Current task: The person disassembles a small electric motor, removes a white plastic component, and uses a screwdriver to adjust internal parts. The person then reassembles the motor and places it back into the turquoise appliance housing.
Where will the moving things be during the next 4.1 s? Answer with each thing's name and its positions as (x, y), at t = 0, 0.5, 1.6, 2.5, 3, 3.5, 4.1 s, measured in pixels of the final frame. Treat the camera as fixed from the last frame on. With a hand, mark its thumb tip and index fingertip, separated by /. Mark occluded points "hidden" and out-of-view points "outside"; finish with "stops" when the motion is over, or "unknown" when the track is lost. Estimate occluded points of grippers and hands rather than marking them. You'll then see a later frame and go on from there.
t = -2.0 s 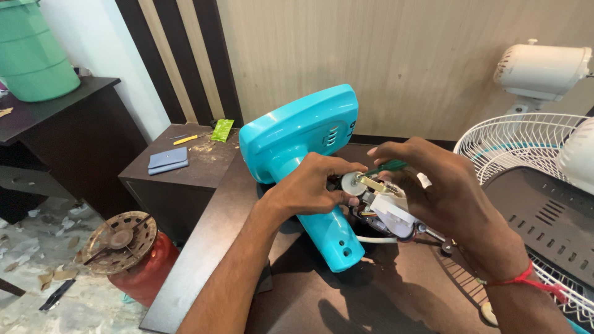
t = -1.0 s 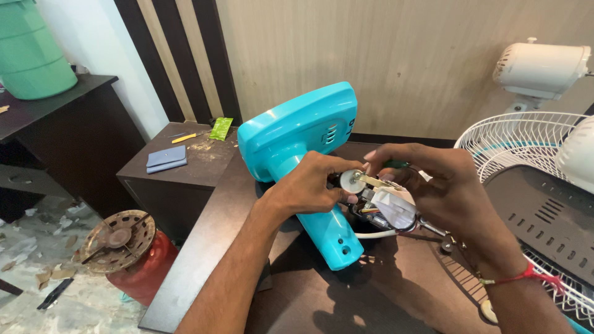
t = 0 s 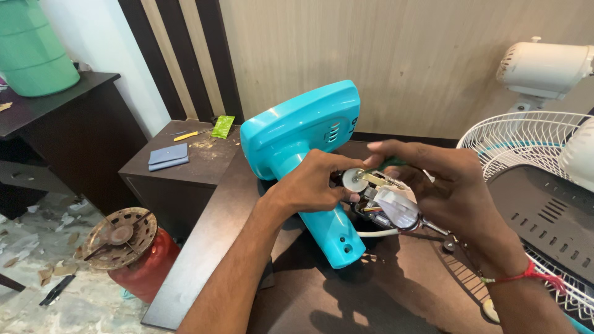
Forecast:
green-handled screwdriver: (390, 163) (391, 166) (398, 159) (384, 170) (384, 175) (394, 172) (395, 168)
right hand: (386, 173)/(373, 145) (381, 180)/(377, 148) (393, 163)/(389, 142) (378, 190)/(372, 163) (378, 184)/(361, 163) (379, 179)/(368, 162) (383, 177)/(372, 161)

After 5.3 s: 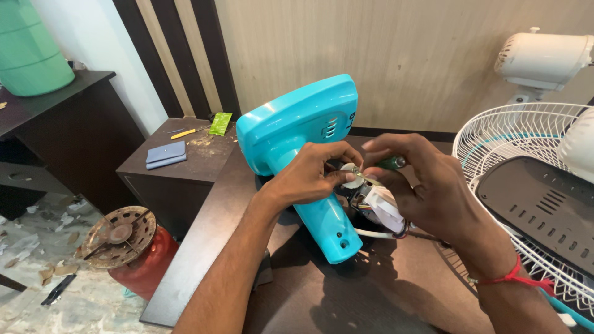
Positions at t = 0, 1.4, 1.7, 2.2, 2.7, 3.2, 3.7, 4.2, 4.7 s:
green-handled screwdriver: (388, 164) (375, 172) (377, 174) (375, 162) (373, 168) (376, 166) (371, 170) stops
left hand: (356, 177)/(360, 165) (343, 173)/(359, 163) (341, 175)/(356, 167) (352, 176)/(358, 163) (356, 176)/(357, 162) (353, 176)/(359, 163) (357, 174)/(359, 163) stops
right hand: (370, 175)/(374, 146) (368, 185)/(358, 173) (368, 181)/(361, 170) (364, 172)/(392, 133) (367, 186)/(372, 155) (366, 175)/(385, 151) (376, 179)/(368, 161) stops

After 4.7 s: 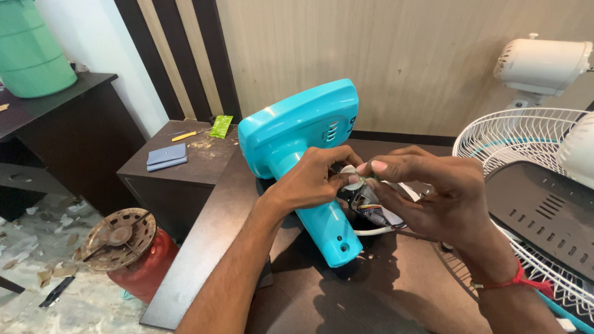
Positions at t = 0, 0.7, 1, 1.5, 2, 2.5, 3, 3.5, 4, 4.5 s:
green-handled screwdriver: (373, 174) (378, 176) (377, 172) (378, 173) (380, 170) (382, 173) (383, 172) (390, 169) (389, 170) (452, 142)
left hand: (359, 178)/(361, 168) (361, 182)/(364, 167) (359, 195)/(367, 163) stops
right hand: (371, 189)/(372, 165) (374, 186)/(379, 162) (375, 184)/(377, 158) (373, 187)/(380, 159) (374, 179)/(382, 154) (374, 190)/(382, 164) (373, 181)/(384, 167) (374, 174)/(376, 160) (373, 175)/(376, 160) (428, 139)/(425, 124)

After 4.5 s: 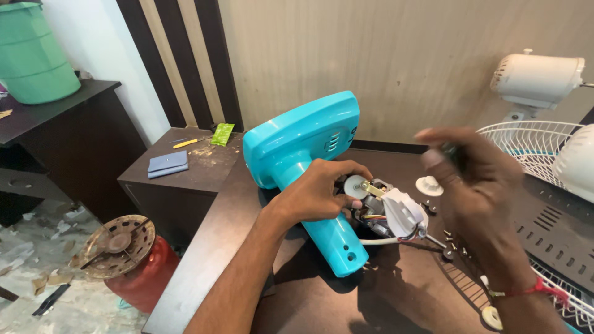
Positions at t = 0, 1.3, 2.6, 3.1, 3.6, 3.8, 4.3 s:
green-handled screwdriver: (451, 154) (422, 199) (421, 203) (446, 198) (451, 199) (447, 192) (440, 202)
left hand: (358, 204)/(369, 177) (365, 190)/(367, 181) (366, 206)/(361, 175) (358, 194)/(369, 170) (359, 209)/(365, 169) (356, 208)/(361, 176) (356, 215)/(363, 185)
right hand: (428, 151)/(424, 137) (389, 213)/(388, 193) (383, 220)/(384, 184) (409, 216)/(397, 184) (414, 208)/(399, 184) (413, 199)/(408, 177) (401, 213)/(395, 188)

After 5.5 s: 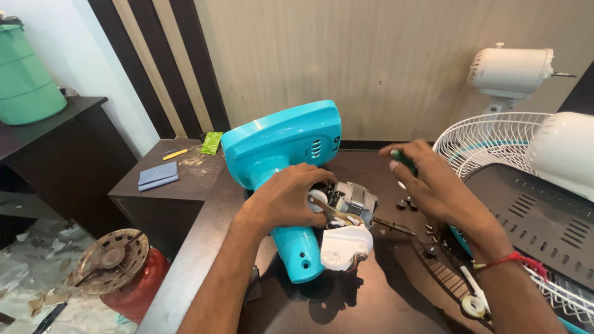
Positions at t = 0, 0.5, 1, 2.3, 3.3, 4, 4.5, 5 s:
green-handled screwdriver: (403, 160) (404, 156) (394, 173) hidden hidden hidden hidden hidden
electric fan motor with white bracket: (350, 206) (349, 205) (350, 205) (348, 206) (360, 173) (354, 179) (350, 182) (349, 184)
left hand: (325, 221)/(332, 183) (322, 221)/(331, 183) (322, 221)/(332, 182) (327, 219)/(337, 174) (310, 187)/(328, 138) (324, 216)/(347, 145) (342, 203)/(343, 144) (345, 194)/(348, 156)
right hand: (390, 167)/(385, 153) (386, 160)/(397, 145) (400, 181)/(403, 168) (359, 246)/(343, 179) (349, 204)/(375, 146) (352, 197)/(370, 156) (351, 193)/(370, 160) (348, 191)/(373, 164)

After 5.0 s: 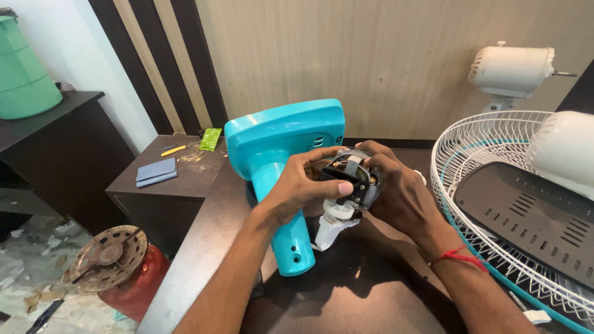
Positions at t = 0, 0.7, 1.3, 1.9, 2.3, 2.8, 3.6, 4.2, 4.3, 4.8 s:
electric fan motor with white bracket: (351, 180) (351, 177) (359, 177) (369, 175) (376, 181) (382, 184) (392, 200) (388, 206) stops
turquoise fan base: (281, 160) (281, 160) (281, 160) (285, 156) (285, 153) (287, 153) (287, 146) stops
small white plastic gear: (471, 302) (471, 302) (471, 302) (476, 299) (451, 264) (455, 142) (418, 139) (407, 142) (412, 145) (419, 218)
left hand: (347, 189)/(349, 152) (357, 181)/(349, 153) (365, 188)/(356, 148) (366, 218)/(353, 140) (377, 229)/(361, 141) (385, 232)/(359, 142) (385, 263)/(383, 155) (392, 266)/(381, 168) (393, 264)/(377, 168) (395, 259)/(365, 161)
right hand: (350, 187)/(376, 160) (407, 206)/(409, 179) (484, 287)/(471, 264) (482, 315)/(463, 293) (460, 279)/(461, 230) (467, 155)/(495, 122) (426, 148)/(467, 134) (416, 150)/(469, 125) (418, 153)/(485, 123) (425, 229)/(500, 177)

